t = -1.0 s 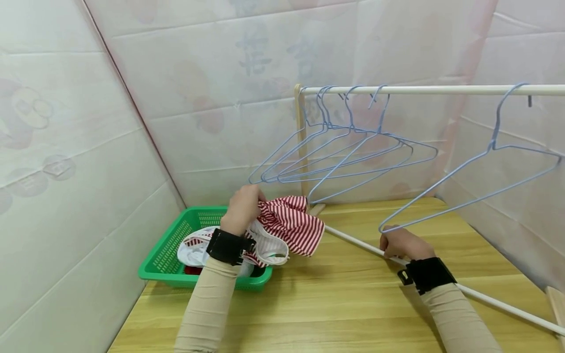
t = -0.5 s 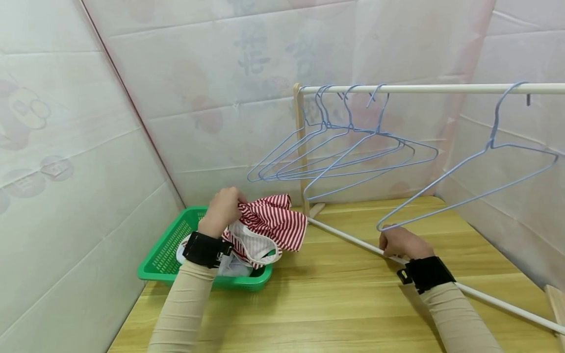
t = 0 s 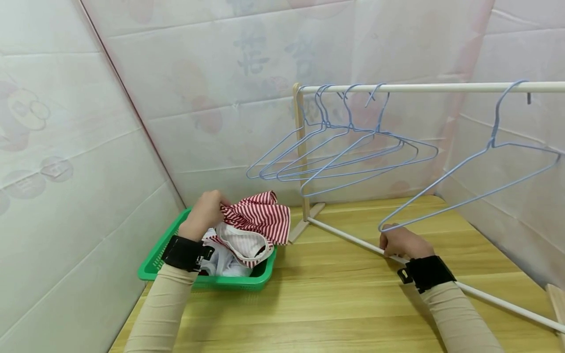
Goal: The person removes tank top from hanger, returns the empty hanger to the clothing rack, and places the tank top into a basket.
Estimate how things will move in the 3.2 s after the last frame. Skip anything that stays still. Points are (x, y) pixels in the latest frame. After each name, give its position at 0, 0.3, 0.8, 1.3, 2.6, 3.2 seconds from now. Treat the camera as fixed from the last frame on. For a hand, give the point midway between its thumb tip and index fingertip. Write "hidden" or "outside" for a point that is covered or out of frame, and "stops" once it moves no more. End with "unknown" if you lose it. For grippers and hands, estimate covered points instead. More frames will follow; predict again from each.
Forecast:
red and white striped tank top: (253, 225) (242, 224) (231, 230) (229, 235) stops
left hand: (226, 211) (213, 215) (202, 221) (203, 235) (199, 239) (197, 235)

